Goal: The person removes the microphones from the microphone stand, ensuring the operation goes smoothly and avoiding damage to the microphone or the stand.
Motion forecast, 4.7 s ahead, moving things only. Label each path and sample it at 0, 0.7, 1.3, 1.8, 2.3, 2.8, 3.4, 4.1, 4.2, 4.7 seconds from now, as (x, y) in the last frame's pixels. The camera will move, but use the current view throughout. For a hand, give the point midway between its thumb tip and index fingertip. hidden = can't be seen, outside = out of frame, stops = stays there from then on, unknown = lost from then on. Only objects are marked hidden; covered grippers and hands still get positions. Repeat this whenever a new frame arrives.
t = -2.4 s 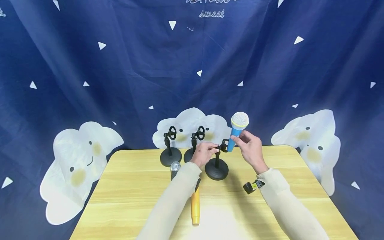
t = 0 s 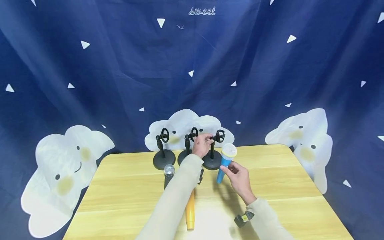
blue toy microphone with white head: (226, 162) (221, 166) (220, 169) (216, 173) (213, 179) (210, 184) (209, 188) stops
left hand: (212, 138) (212, 140) (206, 147) (201, 155) (194, 162) (189, 167) (185, 173) (180, 177) (179, 177) unknown
right hand: (221, 166) (219, 169) (218, 170) (215, 173) (212, 178) (208, 182) (208, 186) stops

